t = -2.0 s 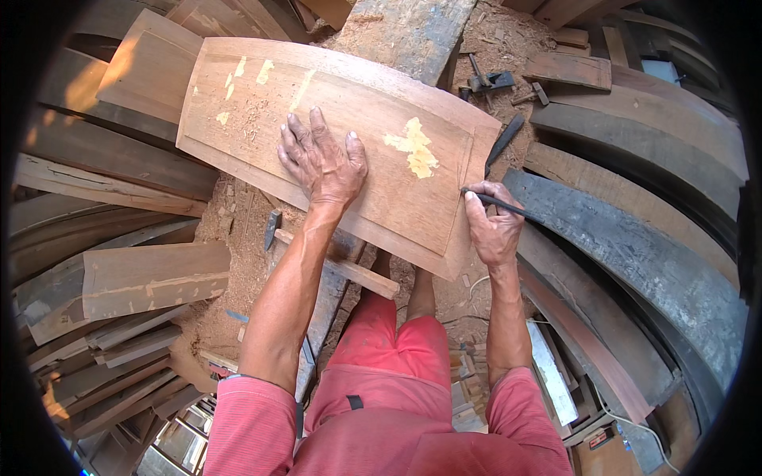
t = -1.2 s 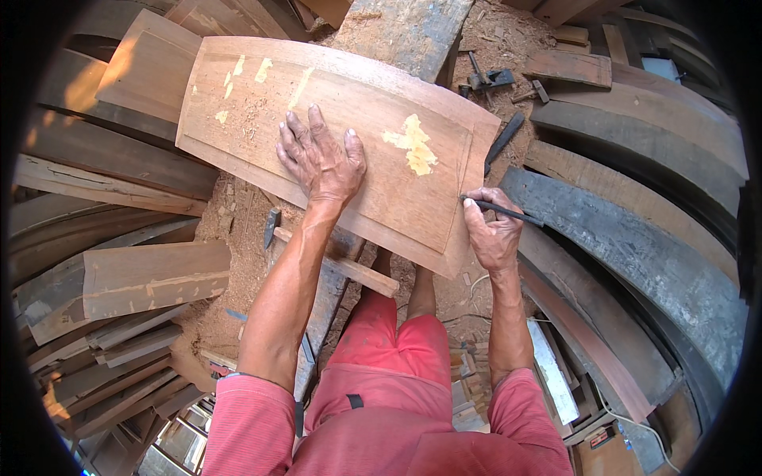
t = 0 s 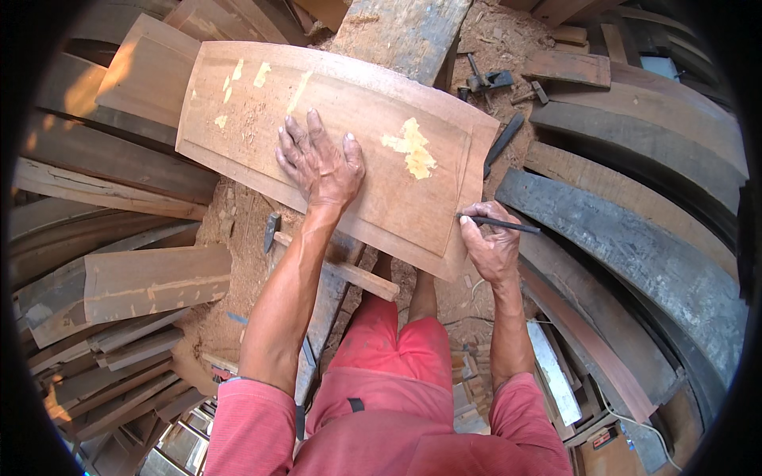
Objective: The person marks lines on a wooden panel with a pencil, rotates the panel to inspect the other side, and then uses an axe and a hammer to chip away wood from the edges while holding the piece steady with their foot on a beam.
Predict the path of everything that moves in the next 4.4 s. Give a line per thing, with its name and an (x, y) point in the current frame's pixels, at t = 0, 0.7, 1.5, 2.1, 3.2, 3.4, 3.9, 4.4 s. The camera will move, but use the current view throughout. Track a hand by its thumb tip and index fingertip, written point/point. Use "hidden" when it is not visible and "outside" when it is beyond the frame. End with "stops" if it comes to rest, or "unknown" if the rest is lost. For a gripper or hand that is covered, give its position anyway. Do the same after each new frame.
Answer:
black pencil: (499, 223) (512, 167) (511, 164) (510, 165) (510, 174) (509, 177) (508, 183) (507, 188)
right hand: (469, 217)/(469, 212) (479, 147)/(481, 141) (479, 147)/(481, 140) (477, 148)/(479, 142) (477, 158)/(477, 153) (477, 163)/(477, 157) (476, 173)/(475, 166) (474, 178)/(474, 174)

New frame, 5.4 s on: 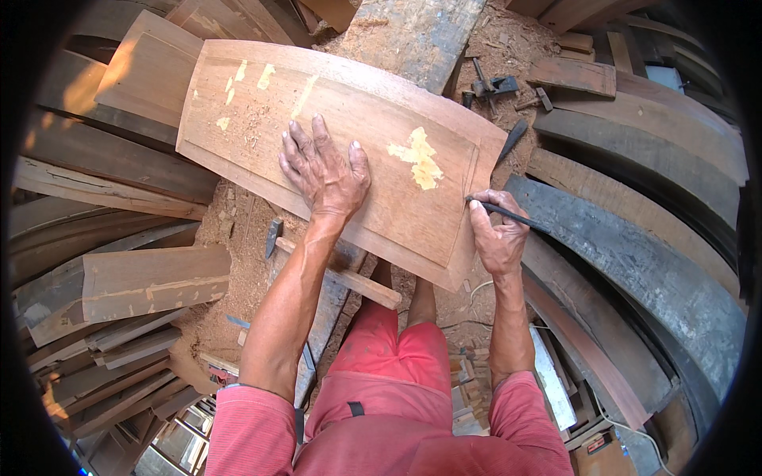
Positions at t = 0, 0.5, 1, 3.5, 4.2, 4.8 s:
black pencil: (507, 214) (508, 225) (508, 223) hidden (330, 302) (488, 231)

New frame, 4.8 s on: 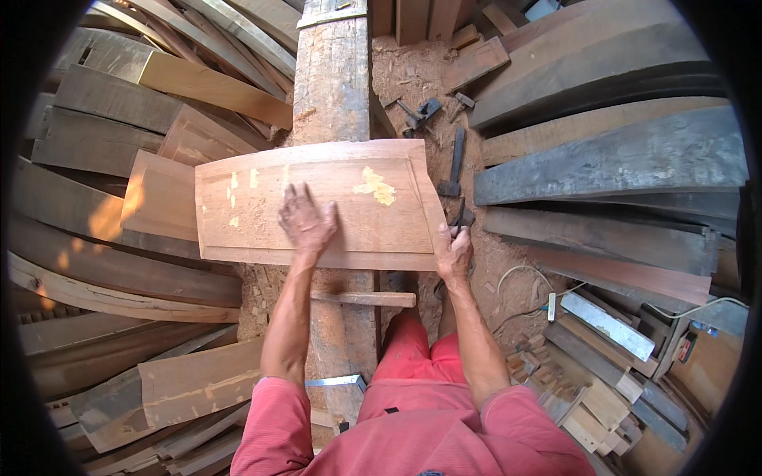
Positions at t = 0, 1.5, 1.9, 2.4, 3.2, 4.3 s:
wooden panel with yellow filler patches: (319, 207) (558, 261) (505, 249) hidden (70, 189) (442, 410)
black pencil: (460, 218) hidden hidden hidden (567, 337) (638, 458)
left hand: (331, 206)/(297, 186) (344, 214)/(361, 196) (344, 231)/(357, 226) (354, 464)/(172, 417) (68, 281)/(83, 241) (418, 432)/(453, 450)

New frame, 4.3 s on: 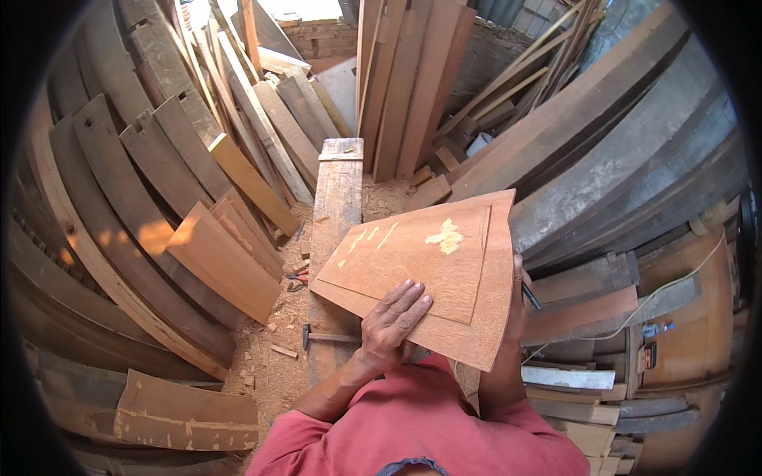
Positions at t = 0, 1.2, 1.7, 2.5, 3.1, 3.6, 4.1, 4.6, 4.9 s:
wooden panel with yellow filler patches: (417, 268) (423, 269) (424, 271) (428, 268) (379, 214) (305, 192) (329, 170) stops
black pencil: (529, 294) (526, 303) (528, 306) (526, 296) (482, 229) (418, 178) (411, 144) stops
left hand: (410, 325)/(427, 296) (416, 327)/(425, 291) (417, 326)/(427, 293) (411, 338)/(421, 283) (356, 268)/(343, 244) (242, 204)/(231, 200) (278, 150)/(269, 152) stops
right hand: (518, 260)/(489, 248) (522, 271)/(493, 263) (524, 272)/(493, 259) (520, 262)/(491, 253) (477, 198)/(460, 179) (387, 159)/(384, 174) (394, 122)/(387, 128) (394, 120)/(392, 131) (392, 123)/(391, 134)

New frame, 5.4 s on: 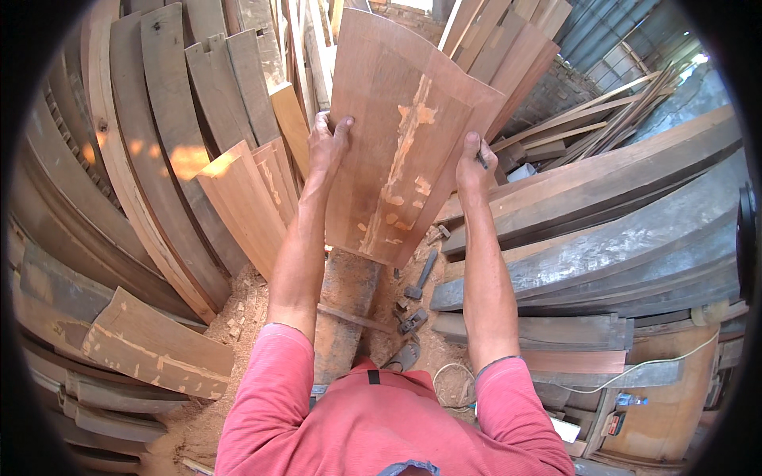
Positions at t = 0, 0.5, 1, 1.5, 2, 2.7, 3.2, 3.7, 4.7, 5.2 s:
wooden panel with yellow filler patches: (395, 146) (394, 147) (395, 147) (389, 151) (391, 150) (394, 153) (390, 154) (375, 153) (376, 157) (376, 176)
black pencil: (481, 159) (481, 159) (482, 160) (477, 160) (477, 150) (480, 159) (477, 161) (464, 155) (466, 162) (467, 199)
left hand: (349, 118)/(336, 116) (349, 119)/(335, 117) (349, 119)/(336, 117) (340, 128)/(326, 127) (349, 128)/(327, 125) (347, 131)/(326, 126) (341, 132)/(324, 128) (322, 135)/(309, 133) (323, 141)/(311, 137) (315, 169)/(307, 167)
right hand: (472, 131)/(465, 141) (471, 133)/(464, 137) (471, 132)/(464, 135) (468, 132)/(459, 141) (468, 128)/(462, 139) (473, 133)/(466, 149) (468, 133)/(463, 150) (456, 128)/(452, 145) (458, 134)/(456, 152) (463, 171)/(454, 180)

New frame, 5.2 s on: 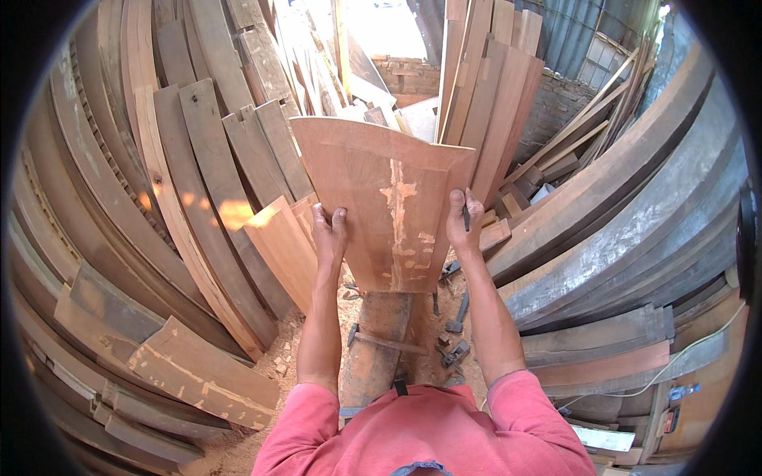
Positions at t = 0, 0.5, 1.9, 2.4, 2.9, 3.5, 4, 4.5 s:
wooden panel with yellow filler patches: (388, 208) (384, 213) (391, 197) (381, 233) (374, 312) (311, 299) (291, 333) (285, 343)
black pencil: (466, 214) (463, 220) (463, 191) (468, 261) (472, 317) (394, 349) (381, 365) (346, 353)
left hand: (340, 209)/(334, 208) (336, 212)/(330, 213) (347, 191)/(335, 190) (332, 245)/(327, 238) (332, 300)/(324, 294) (298, 282)/(286, 271) (232, 333)/(220, 321) (234, 352)/(221, 341)
right hand: (453, 190)/(454, 202) (452, 194)/(452, 203) (451, 167)/(456, 186) (456, 231)/(455, 236) (449, 316)/(451, 294) (371, 355)/(367, 332) (361, 386)/(347, 350) (318, 371)/(307, 368)

